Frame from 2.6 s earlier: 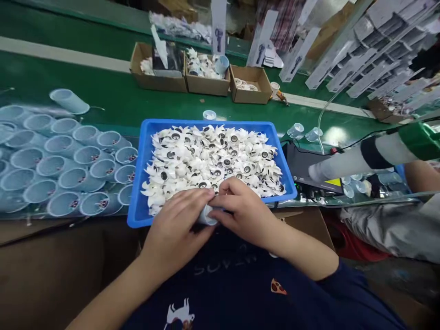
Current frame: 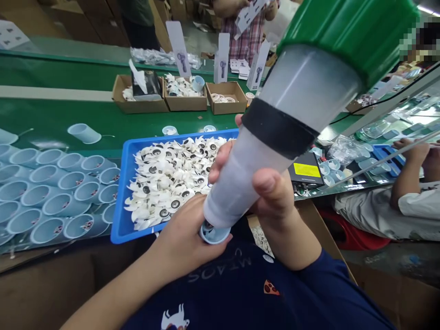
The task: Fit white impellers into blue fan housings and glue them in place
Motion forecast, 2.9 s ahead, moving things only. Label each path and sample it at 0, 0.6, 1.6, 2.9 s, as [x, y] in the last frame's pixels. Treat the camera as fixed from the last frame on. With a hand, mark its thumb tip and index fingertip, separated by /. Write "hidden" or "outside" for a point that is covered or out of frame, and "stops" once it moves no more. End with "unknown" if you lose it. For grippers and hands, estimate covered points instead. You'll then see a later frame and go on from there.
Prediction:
glue dispenser bottle with green cap: [282, 124] [324, 150] [372, 142] [372, 142]
light blue fan housing: [215, 231] [139, 192] [92, 214] [204, 192]
white impeller: hidden hidden [214, 186] [201, 199]
left hand: [223, 230]/[223, 219] [162, 189]/[150, 179] [145, 205]/[109, 191] [202, 201]/[203, 183]
right hand: [249, 176]/[225, 158] [298, 159]/[305, 142] [213, 190]/[206, 184] [207, 202]/[204, 193]

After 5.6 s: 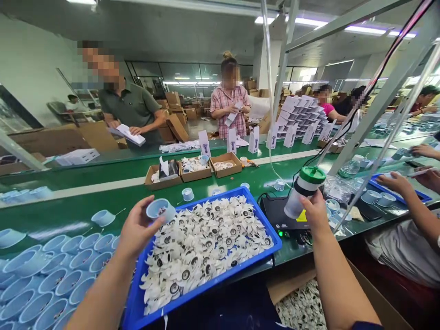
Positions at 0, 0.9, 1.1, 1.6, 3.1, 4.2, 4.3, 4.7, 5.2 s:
glue dispenser bottle with green cap: [304, 191] [245, 215] [246, 216] [271, 200] [280, 214] stops
light blue fan housing: hidden [235, 290] [236, 291] [209, 263] [180, 259] [181, 261] [180, 259] [179, 265] [163, 278]
right hand: [299, 197]/[307, 185] [253, 232]/[234, 220] [252, 228]/[236, 218] [266, 209]/[261, 199] [231, 263]/[233, 257] [230, 237]/[226, 228] [232, 234]/[227, 231] [228, 238]/[227, 235] [224, 234]/[225, 230]

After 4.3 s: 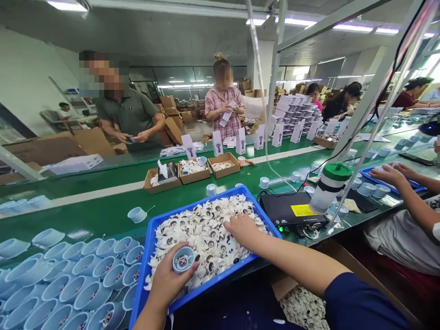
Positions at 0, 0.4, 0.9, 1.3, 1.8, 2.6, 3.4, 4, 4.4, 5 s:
glue dispenser bottle with green cap: [329, 188] [329, 188] [329, 188] [329, 188] [329, 188] [329, 188] [329, 188] [295, 213] [302, 214] [245, 204]
light blue fan housing: [184, 259] [175, 269] [154, 281] [156, 286] [180, 283] [206, 268] [186, 203] [200, 199] stops
light blue fan housing: [137, 214] [137, 214] [137, 214] [137, 214] [137, 214] [137, 214] [137, 214] [169, 206] [163, 201] [232, 279]
white impeller: hidden hidden hidden [225, 228] [217, 263] [223, 262] hidden hidden hidden hidden
left hand: [196, 261]/[187, 246] [196, 266]/[188, 249] [183, 277]/[174, 261] [184, 281]/[177, 265] [195, 294]/[188, 264] [215, 289]/[213, 258] [190, 210]/[184, 198] [175, 201]/[171, 198] [167, 202]/[162, 191] [244, 286]/[237, 278]
right hand: [234, 232]/[229, 230] [230, 237]/[229, 234] [226, 233]/[226, 230] [223, 233]/[223, 230] [221, 263]/[213, 257] [229, 262]/[223, 258] [298, 232]/[301, 220] [293, 212]/[303, 197] [292, 219]/[295, 208] [244, 230]/[227, 221]

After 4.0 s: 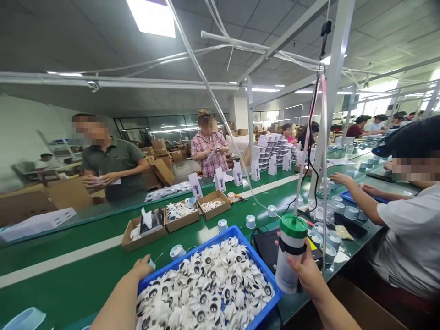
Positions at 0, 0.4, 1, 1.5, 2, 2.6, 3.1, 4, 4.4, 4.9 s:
glue dispenser bottle with green cap: [290, 253] [293, 253] [212, 279] [228, 261] [274, 234] stops
light blue fan housing: [151, 266] [144, 262] outside outside outside outside outside outside [151, 260] [163, 265]
left hand: [159, 256]/[154, 253] [150, 262]/[144, 247] outside outside outside outside outside outside [158, 266]/[152, 255] unknown
right hand: [287, 254]/[294, 232] [286, 263]/[288, 247] [232, 293]/[216, 281] [238, 273]/[223, 271] [253, 295]/[259, 270] [235, 304]/[231, 310] outside/[206, 321] outside outside/[253, 328] [312, 259]/[310, 233]

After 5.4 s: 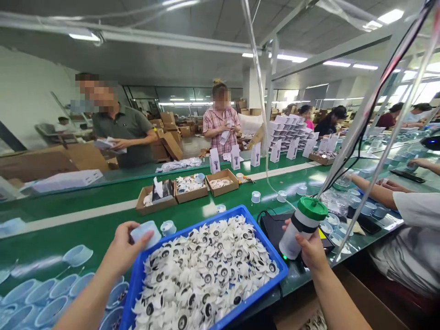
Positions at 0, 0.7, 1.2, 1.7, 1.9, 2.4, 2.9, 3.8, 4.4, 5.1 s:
glue dispenser bottle with green cap: [301, 227] [252, 233] [258, 226] [313, 216] [333, 212] [333, 212] [333, 212] [333, 212] [329, 211] [284, 227]
light blue fan housing: [145, 234] [228, 328] outside [142, 318] [139, 322] outside outside [162, 236] [185, 228] [185, 228]
light blue fan housing: hidden hidden hidden hidden hidden hidden hidden hidden [111, 274] [204, 326]
white impeller: hidden hidden hidden hidden hidden [229, 250] [193, 319] hidden hidden hidden
left hand: [154, 238]/[142, 229] outside/[235, 302] outside [167, 304]/[144, 289] [162, 308]/[139, 292] outside/[121, 315] outside/[168, 325] [175, 224]/[170, 222] [119, 275]/[109, 273] outside/[210, 291]
right hand: [296, 234]/[296, 222] [263, 246]/[230, 217] [248, 265]/[227, 245] unknown

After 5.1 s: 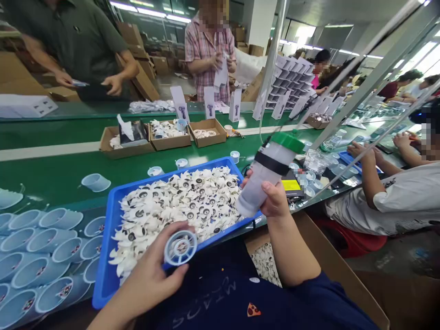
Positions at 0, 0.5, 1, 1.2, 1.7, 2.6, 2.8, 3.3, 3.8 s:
glue dispenser bottle with green cap: [268, 172] [256, 172] [259, 175] [252, 167] [269, 173] stops
light blue fan housing: [181, 247] [221, 261] [224, 258] [222, 264] [128, 270] [132, 267] [146, 266] [159, 243] [175, 233]
white impeller: hidden hidden hidden hidden hidden [179, 226] [170, 234] [161, 236] [173, 229]
left hand: [185, 257]/[187, 224] [231, 264]/[224, 255] [233, 260]/[225, 254] [231, 269]/[229, 239] [145, 265]/[130, 246] [136, 271]/[130, 245] [154, 271]/[147, 244] [163, 245]/[163, 224] [172, 232]/[175, 214]
right hand: [260, 182]/[256, 169] [249, 193]/[229, 173] [240, 204]/[231, 191] [245, 192]/[231, 175] unknown

